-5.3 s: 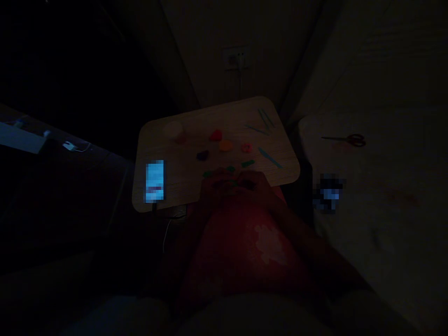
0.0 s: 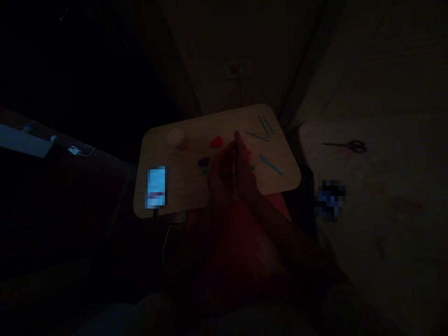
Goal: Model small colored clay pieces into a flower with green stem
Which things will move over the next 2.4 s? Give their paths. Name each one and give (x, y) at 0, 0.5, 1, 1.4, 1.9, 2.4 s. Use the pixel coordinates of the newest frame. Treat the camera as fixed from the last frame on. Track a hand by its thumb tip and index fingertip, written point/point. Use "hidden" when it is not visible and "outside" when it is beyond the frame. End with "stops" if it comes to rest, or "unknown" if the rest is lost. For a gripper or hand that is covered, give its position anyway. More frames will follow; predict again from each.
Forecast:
green clay stem piece: (228, 175) (223, 174) (232, 170) (232, 171) (233, 169) (236, 167)
left hand: (215, 153)/(231, 148) (205, 153)/(224, 149) (220, 159)/(226, 157) (228, 162)/(228, 160) (234, 164)/(227, 160) (239, 167)/(229, 165)
right hand: (238, 152)/(236, 134) (234, 174)/(233, 170) (238, 171)/(237, 172) (234, 174)/(233, 175) (241, 173)/(240, 172) (243, 170)/(244, 169)

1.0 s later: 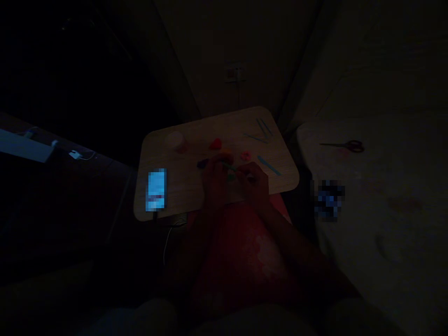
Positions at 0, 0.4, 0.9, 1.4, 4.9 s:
left hand: (219, 161)/(225, 158) (226, 163)/(226, 162) (232, 165)/(226, 161) (238, 168)/(228, 167) unknown
right hand: (236, 172)/(236, 173) (233, 175)/(232, 176) (239, 174)/(239, 173) (241, 171)/(243, 170) (243, 140)/(249, 117)

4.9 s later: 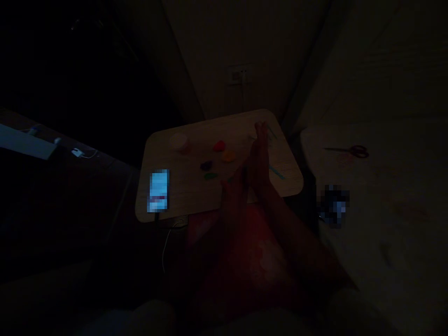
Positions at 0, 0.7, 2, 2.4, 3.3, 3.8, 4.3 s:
right hand: (248, 143)/(255, 119) (241, 172)/(241, 175) (238, 181)/(236, 180) (235, 185)/(234, 181) (237, 184)/(237, 189) stops

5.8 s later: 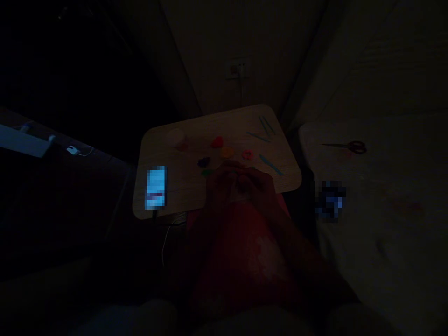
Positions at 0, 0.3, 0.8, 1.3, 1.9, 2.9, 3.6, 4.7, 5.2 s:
left hand: (237, 173)/(240, 176) (232, 171)/(234, 176) (232, 172)/(237, 170) (228, 168)/(234, 169) (238, 173)/(238, 173) (235, 171)/(234, 170) (235, 172)/(233, 171) (237, 178)/(236, 175) (238, 179)/(236, 179)

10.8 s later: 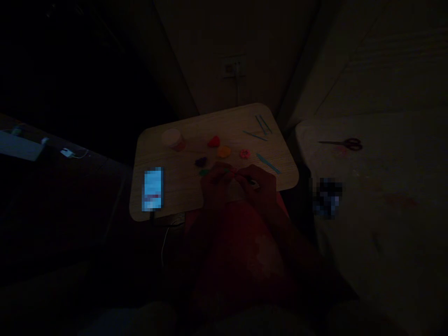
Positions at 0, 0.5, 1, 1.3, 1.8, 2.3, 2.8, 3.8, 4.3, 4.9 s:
green clay stem piece: (234, 175) (231, 172) (229, 172) (231, 173) (228, 173) (222, 171) (219, 173) (217, 172) (216, 173) (214, 176)

